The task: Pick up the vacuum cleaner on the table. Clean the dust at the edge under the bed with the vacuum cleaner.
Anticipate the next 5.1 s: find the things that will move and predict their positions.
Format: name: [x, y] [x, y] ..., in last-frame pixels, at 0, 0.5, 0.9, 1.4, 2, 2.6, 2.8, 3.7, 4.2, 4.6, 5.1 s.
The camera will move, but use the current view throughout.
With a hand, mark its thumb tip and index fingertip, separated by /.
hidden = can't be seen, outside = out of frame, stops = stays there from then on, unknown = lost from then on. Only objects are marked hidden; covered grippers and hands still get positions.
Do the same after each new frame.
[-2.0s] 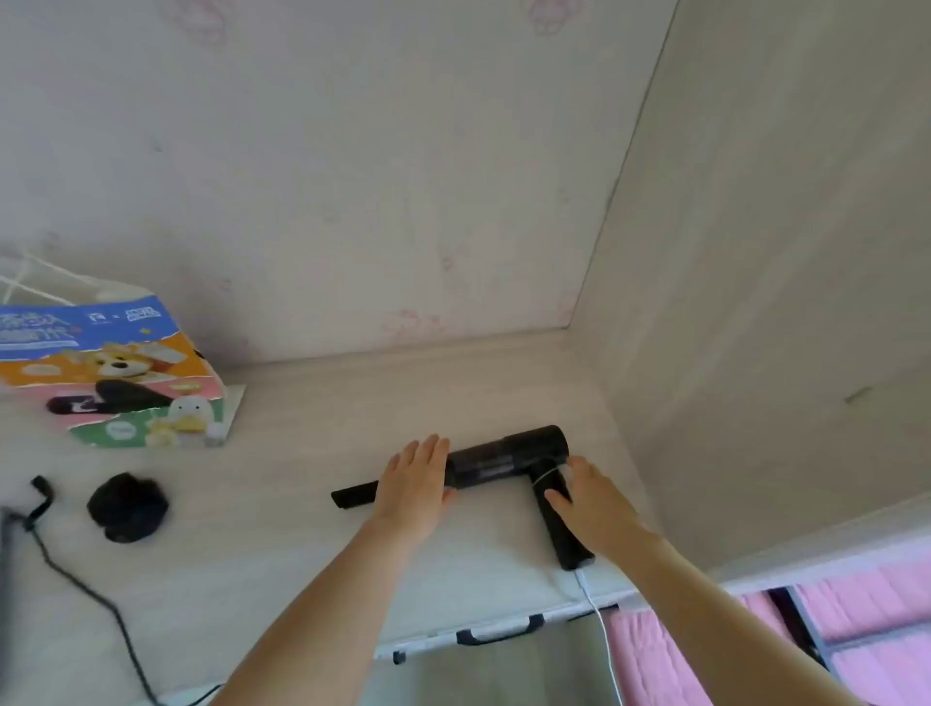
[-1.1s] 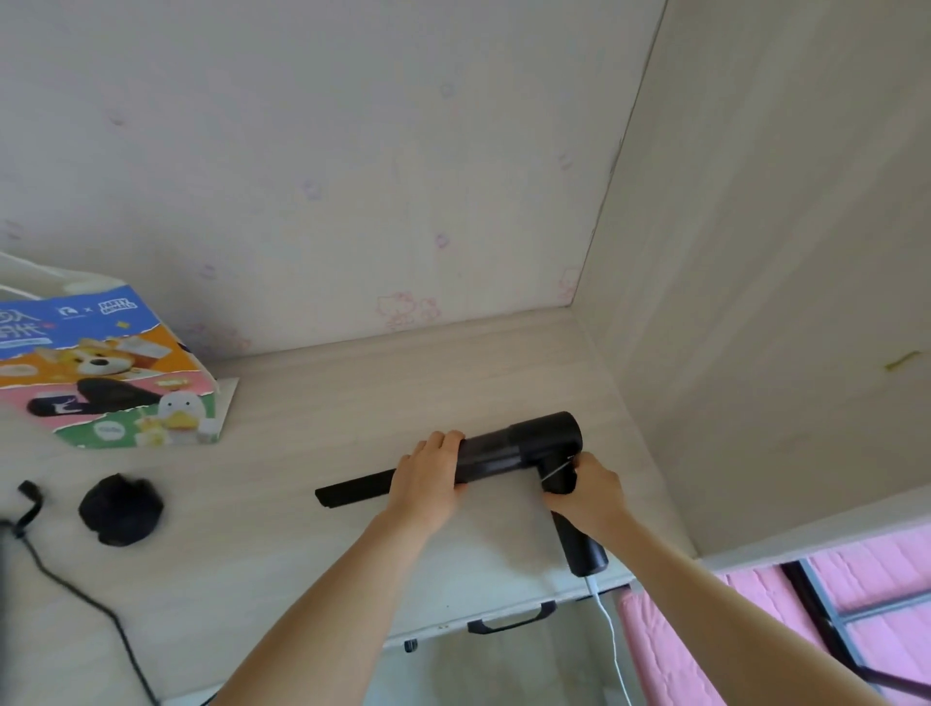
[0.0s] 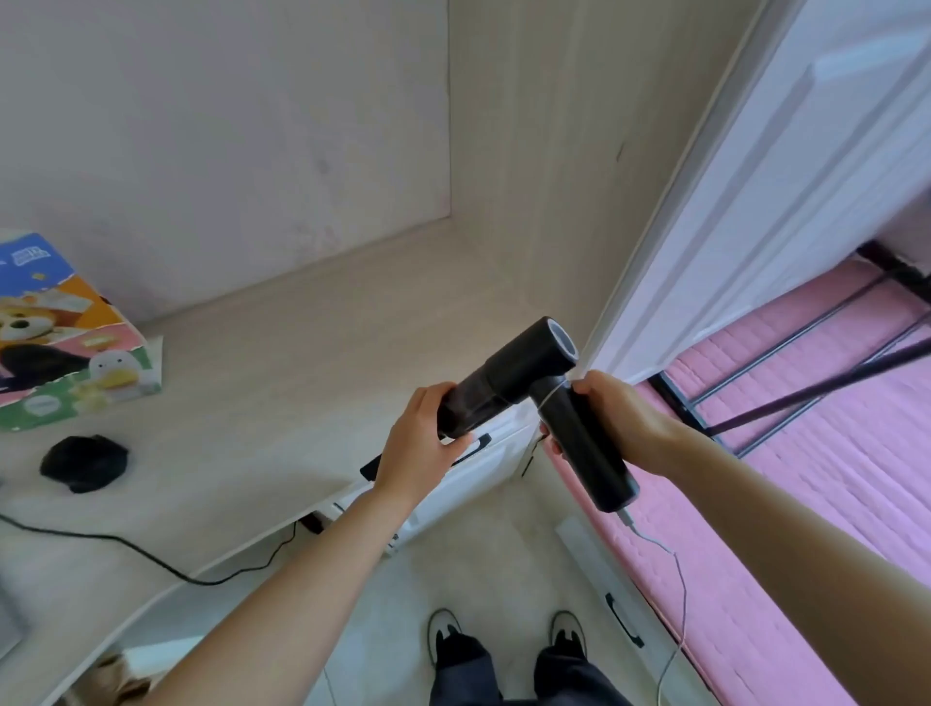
black handheld vacuum cleaner: [516, 370] [605, 421] [628, 448] [576, 488] [548, 511] [565, 541] [567, 542] [559, 549] [556, 545] [559, 543] [544, 553]
left hand: [473, 433]/[459, 391] [579, 489]/[560, 454] [594, 504]/[576, 470] [552, 518]/[544, 491] [531, 531]/[526, 510] [551, 501]/[558, 485] [568, 495]/[583, 481] [582, 504]/[593, 480] [579, 489]/[592, 478] [575, 486]/[589, 478] [585, 495]/[600, 476]
right hand: [572, 394]/[544, 421] [665, 450]/[646, 472] [680, 478]/[660, 496] [579, 505]/[584, 516] [542, 526]/[551, 540] [561, 553]/[568, 560] [563, 556]/[567, 551] [552, 565]/[557, 551] [545, 557]/[558, 545] [549, 554]/[563, 541] [534, 566]/[544, 552]

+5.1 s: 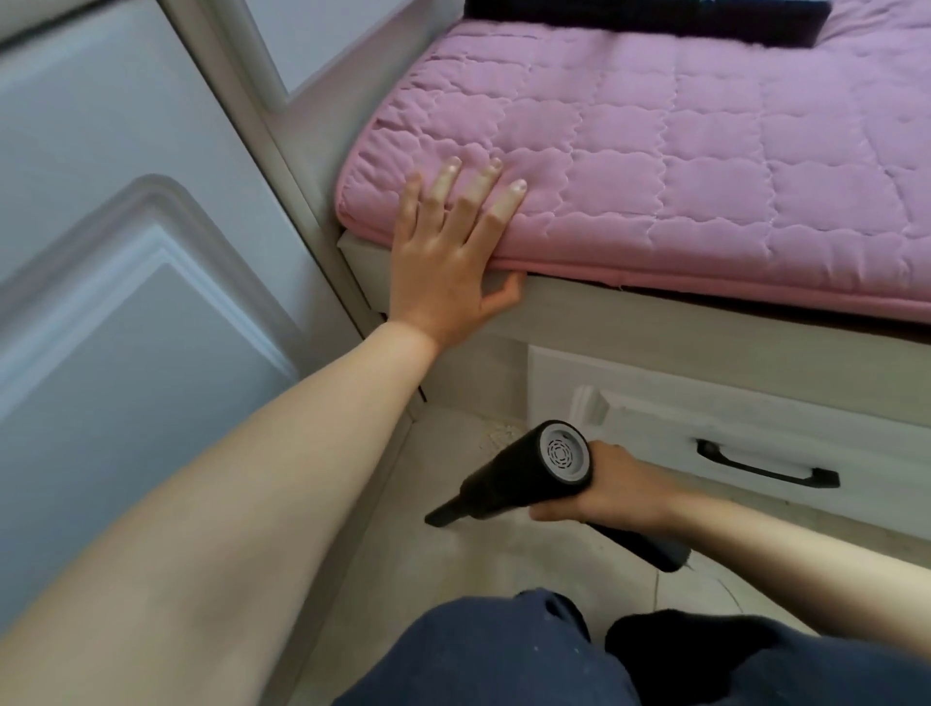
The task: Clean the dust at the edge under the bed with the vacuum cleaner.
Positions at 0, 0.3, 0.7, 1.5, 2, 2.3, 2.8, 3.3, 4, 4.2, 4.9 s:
black handheld vacuum cleaner: [529, 467] [507, 440] [490, 412] [488, 424] [474, 459] [478, 463] [519, 465] [539, 430] [542, 416] [558, 424] [568, 435]
left hand: [510, 262]/[506, 182] [516, 247]/[507, 183] [502, 250]/[501, 184] [504, 254]/[501, 183] [503, 253]/[500, 184] [502, 255]/[501, 183] [506, 258]/[504, 178] [564, 265]/[568, 172] [577, 261]/[569, 188] [577, 264]/[565, 190] [561, 269]/[562, 187]
right hand: [530, 514]/[529, 468] [505, 484]/[506, 443] [487, 443]/[500, 411] [490, 458]/[499, 434] [478, 500]/[481, 463] [487, 502]/[489, 472] [529, 506]/[531, 474] [543, 464]/[548, 434] [542, 442]/[554, 410] [555, 454]/[570, 424] [566, 475]/[572, 438]

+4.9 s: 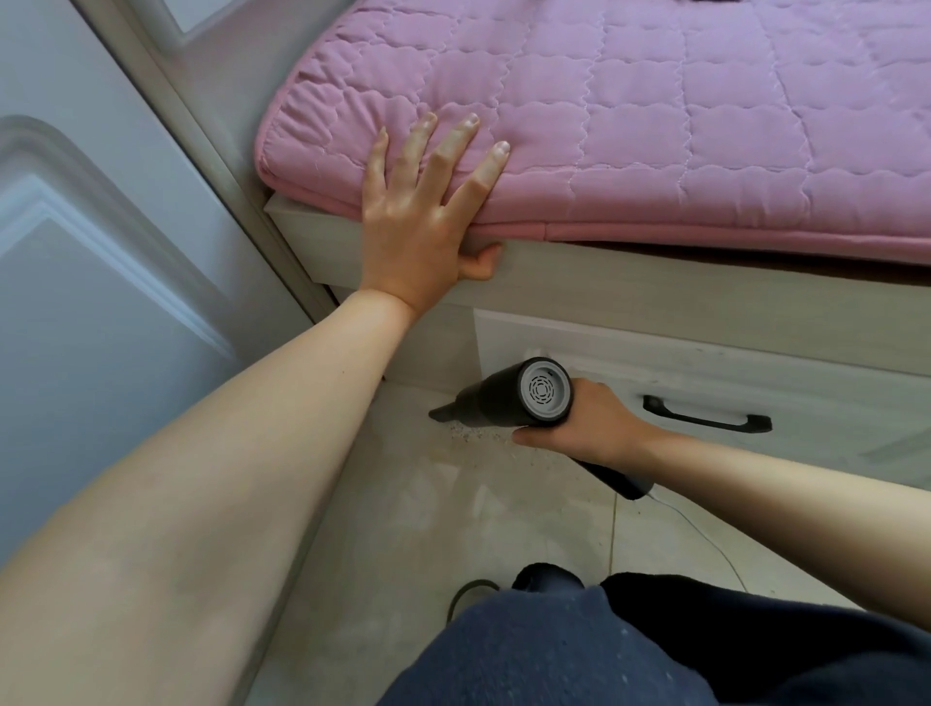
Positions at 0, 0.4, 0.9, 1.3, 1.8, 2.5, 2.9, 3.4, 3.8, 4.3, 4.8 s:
black handheld vacuum cleaner: [515, 396] [534, 419] [555, 438] [571, 450] [576, 443] [551, 427] [542, 418] [536, 424] [561, 420] [572, 421] [572, 425]
left hand: [497, 228]/[490, 139] [500, 226]/[490, 139] [504, 225]/[488, 138] [504, 225]/[486, 134] [552, 235]/[549, 125] [559, 224]/[545, 135] stops
right hand: [514, 434]/[520, 400] [541, 460]/[546, 429] [571, 481]/[578, 460] [595, 493]/[598, 470] [590, 487]/[596, 462] [558, 460]/[560, 429] [548, 449]/[550, 413] [550, 457]/[551, 420] [574, 455]/[570, 418] [589, 459]/[588, 432] [592, 464]/[589, 436]

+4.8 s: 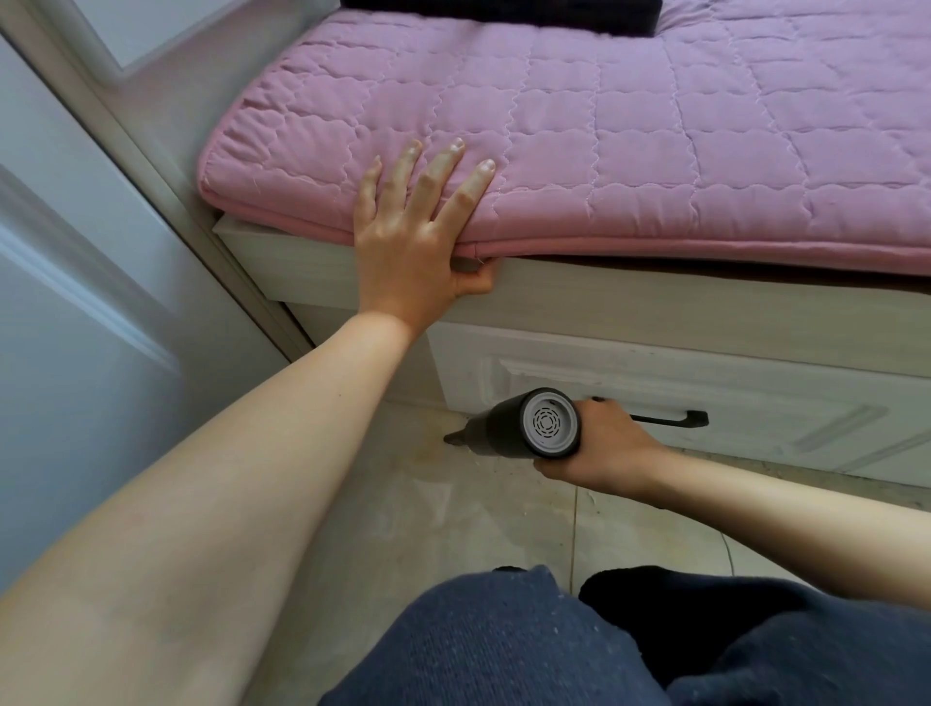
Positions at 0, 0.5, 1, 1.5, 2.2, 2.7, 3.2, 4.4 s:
black handheld vacuum cleaner: [519, 426] [530, 434] [546, 447] [563, 466] [572, 430] [562, 430] [546, 431] [583, 427]
left hand: [490, 237]/[473, 159] [489, 240]/[474, 160] [486, 245]/[472, 160] [501, 253]/[473, 153] [537, 245]/[526, 150] [540, 242]/[530, 152] [542, 236]/[529, 150] [532, 245]/[524, 156]
right hand: [537, 463]/[536, 437] [554, 474]/[554, 449] [575, 488]/[574, 464] [596, 509]/[591, 482] [600, 465]/[595, 440] [586, 465]/[577, 432] [562, 465]/[556, 427] [604, 466]/[603, 437]

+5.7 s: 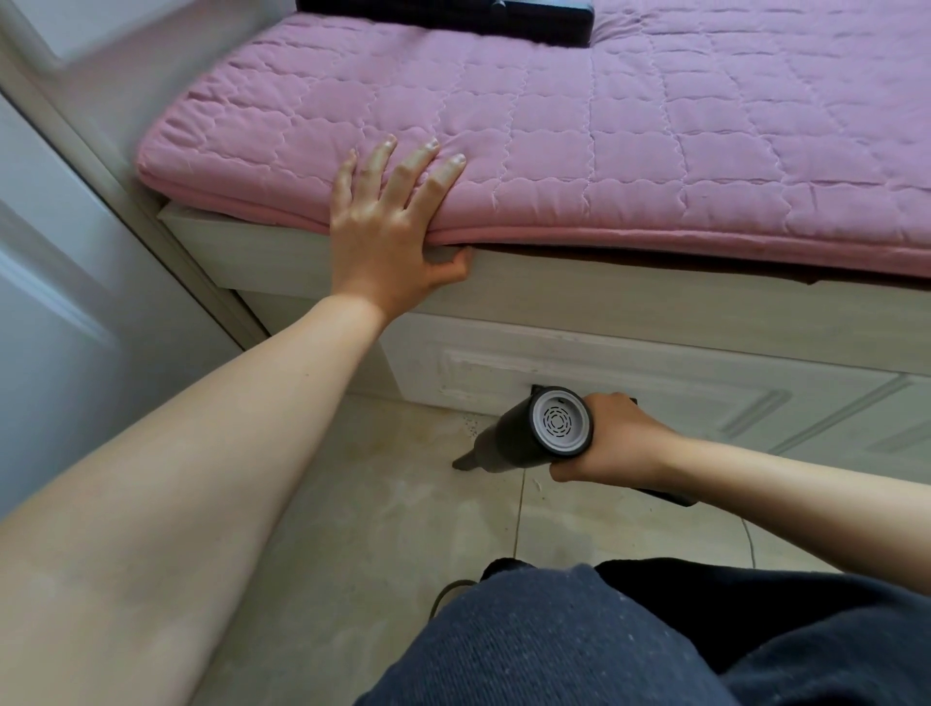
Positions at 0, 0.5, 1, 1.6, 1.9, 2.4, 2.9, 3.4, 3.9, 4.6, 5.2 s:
black handheld vacuum cleaner: [529, 431] [547, 450] [582, 467] [581, 450] [567, 437] [547, 423] [533, 419] [522, 418] [527, 421] [558, 418] [568, 425]
left hand: [461, 238]/[447, 156] [460, 241]/[447, 154] [490, 249]/[470, 148] [528, 249]/[527, 160] stops
right hand: [551, 471]/[548, 439] [575, 489]/[570, 463] [617, 506]/[611, 480] [610, 489]/[609, 466] [594, 475]/[592, 449] [569, 464]/[569, 431] [554, 455]/[551, 423] [542, 452]/[541, 422] [546, 456]/[541, 422] [583, 458]/[579, 429] [594, 466]/[593, 442]

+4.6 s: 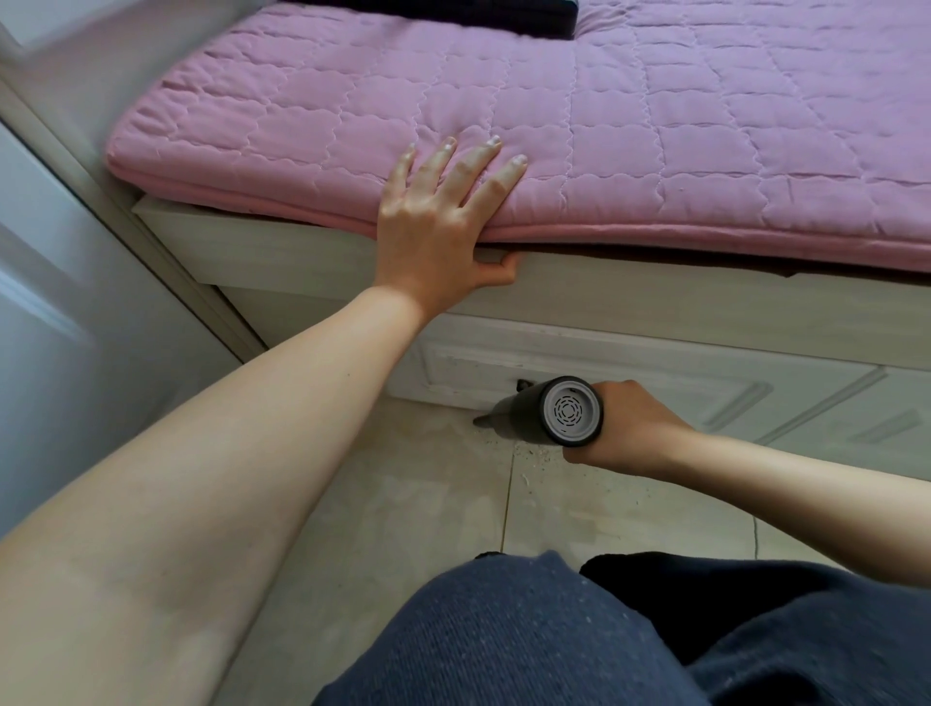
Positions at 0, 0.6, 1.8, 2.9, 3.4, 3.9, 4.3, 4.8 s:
black handheld vacuum cleaner: [541, 412] [550, 420] [582, 455] [599, 437] [599, 436] [570, 433] [598, 439] [625, 446]
left hand: [510, 242]/[506, 154] [511, 242]/[507, 153] [512, 251]/[506, 155] [539, 253]/[527, 153] [582, 251]/[599, 158] stops
right hand: [565, 452]/[562, 423] [576, 460]/[575, 435] [617, 495]/[628, 477] [631, 477]/[635, 452] [625, 477]/[629, 449] [588, 470]/[582, 431] [616, 480]/[609, 441] [647, 492]/[646, 455]

